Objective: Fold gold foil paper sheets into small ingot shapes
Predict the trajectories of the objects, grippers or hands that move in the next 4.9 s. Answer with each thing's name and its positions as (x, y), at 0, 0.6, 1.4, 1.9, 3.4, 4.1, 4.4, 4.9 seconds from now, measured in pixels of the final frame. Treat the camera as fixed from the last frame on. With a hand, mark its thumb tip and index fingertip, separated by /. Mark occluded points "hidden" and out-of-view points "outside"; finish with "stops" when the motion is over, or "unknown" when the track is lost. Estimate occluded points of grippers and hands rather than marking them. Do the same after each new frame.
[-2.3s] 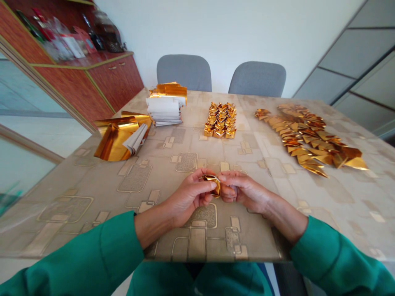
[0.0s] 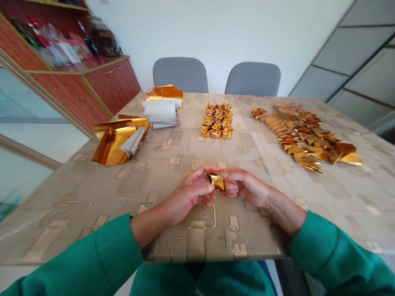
folded gold foil ingot: (216, 181) (212, 171) (227, 139) stops
gold foil sheet with white back: hidden hidden hidden hidden (182, 153) (220, 172) (220, 173) (207, 169)
left hand: (218, 187)/(220, 173) (215, 176)/(211, 167) (199, 173)/(202, 162) (176, 154)/(181, 153) (160, 151)/(157, 131) (198, 178)/(214, 175) (202, 181)/(212, 183) (204, 182)/(208, 177)
right hand: (221, 177)/(228, 183) (214, 179)/(216, 174) (231, 140)/(229, 139) (236, 141)/(232, 140) (223, 169)/(215, 165) (225, 177)/(219, 167) (225, 175)/(220, 166) (213, 188)/(211, 172)

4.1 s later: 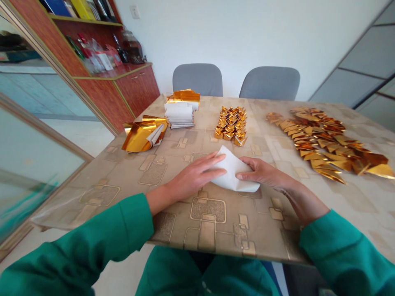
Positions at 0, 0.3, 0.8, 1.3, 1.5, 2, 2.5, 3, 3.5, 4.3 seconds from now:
gold foil sheet with white back: (232, 172) (232, 172) (220, 168) (221, 175) stops
left hand: (211, 175)/(227, 173) (215, 178)/(224, 181) (216, 179)/(220, 176) (212, 190)/(212, 190) (209, 182)/(210, 181) (212, 177)/(215, 168) (222, 213)/(223, 179) (223, 212)/(224, 180) (223, 212)/(225, 183) (213, 206)/(221, 183)
right hand: (237, 177)/(231, 168) (237, 175)/(232, 166) (225, 186)/(224, 170) (244, 181)/(234, 181) (240, 181)/(238, 184) (232, 170)/(235, 174) (231, 168)/(236, 172) (230, 166)/(236, 171) (232, 166)/(233, 163) (238, 192)/(231, 181)

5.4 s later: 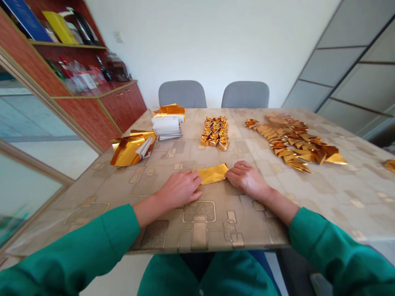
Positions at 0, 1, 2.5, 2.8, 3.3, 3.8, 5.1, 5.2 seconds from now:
gold foil sheet with white back: (209, 174) (214, 182) (209, 182) (208, 182) (207, 183) (206, 182) (209, 183) (210, 182)
left hand: (199, 189)/(196, 186) (198, 188)/(199, 191) (201, 181)/(196, 180) (201, 181)/(195, 180) (196, 177)/(190, 177) (200, 197)/(207, 190) stops
right hand: (228, 175)/(231, 180) (242, 180)/(245, 185) (212, 185)/(215, 190) (213, 184)/(214, 189) (213, 185)/(209, 185) (212, 185)/(209, 184) (212, 190)/(209, 177) (216, 184)/(210, 173)

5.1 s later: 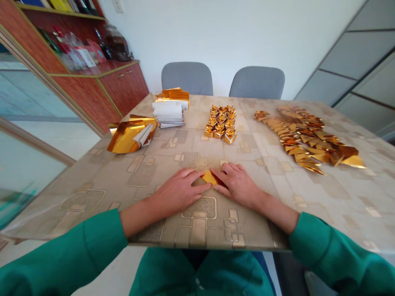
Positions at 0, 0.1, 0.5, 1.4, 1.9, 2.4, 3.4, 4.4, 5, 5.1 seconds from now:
left hand: (201, 194)/(210, 186) (200, 194)/(209, 185) (204, 179)/(205, 178) (206, 177)/(211, 173) (202, 184)/(206, 172) (202, 178)/(206, 172) (208, 205)/(200, 196) (195, 194)/(194, 195) (197, 203)/(205, 195) (194, 204)/(205, 196)
right hand: (214, 185)/(211, 171) (219, 180)/(213, 167) (229, 191)/(220, 180) (215, 187)/(210, 178) (216, 174)/(211, 164) (216, 192)/(210, 186) (211, 192)/(212, 190) (205, 185)/(211, 185) (210, 183)/(209, 179) (211, 182)/(211, 181)

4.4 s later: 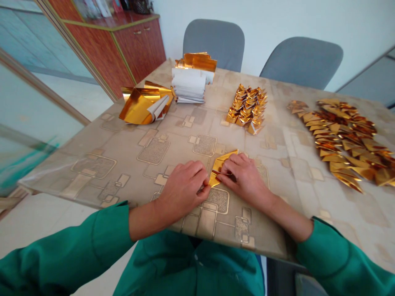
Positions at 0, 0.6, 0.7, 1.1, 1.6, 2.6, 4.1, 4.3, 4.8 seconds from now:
gold foil sheet with white back: (219, 169) (220, 167) (221, 167) (222, 167) (224, 167) (231, 173) (228, 169) stops
left hand: (207, 183)/(206, 184) (208, 193)/(218, 186) (205, 193)/(217, 187) (198, 193)/(217, 187) (205, 196)/(216, 187) (206, 195)/(213, 187) (218, 181)/(221, 180) (215, 178)/(219, 175) (217, 183)/(227, 176)
right hand: (219, 175)/(225, 177) (225, 174)/(225, 170) (225, 174)/(226, 172) (232, 190)/(223, 181) (237, 192)/(226, 180) (251, 163)/(242, 159) (237, 175)/(234, 177) (232, 167)/(233, 169) (230, 164)/(235, 166)

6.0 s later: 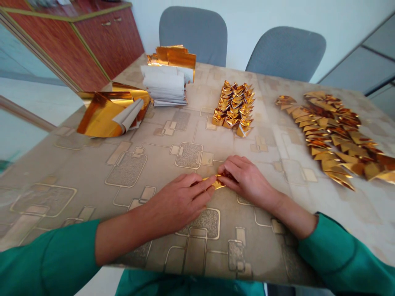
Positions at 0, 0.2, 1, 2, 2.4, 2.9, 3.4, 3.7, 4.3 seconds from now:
gold foil sheet with white back: (217, 182) (214, 181) (220, 181) (220, 180) (218, 181) (216, 178) (224, 174) (233, 176) (233, 175)
left hand: (206, 206)/(214, 194) (203, 213)/(215, 191) (194, 222)/(216, 193) (198, 204)/(212, 193) (196, 205)/(216, 196) (213, 185)/(208, 177) (223, 180)/(221, 180) (225, 174)/(221, 179) (231, 180)/(225, 179)
right hand: (217, 177)/(222, 177) (217, 178)/(221, 176) (226, 180)/(227, 178) (228, 168)/(225, 169) (223, 182)/(223, 166) (225, 175)/(224, 173) (230, 173)/(231, 178) (246, 168)/(241, 167) (245, 168)/(245, 158)

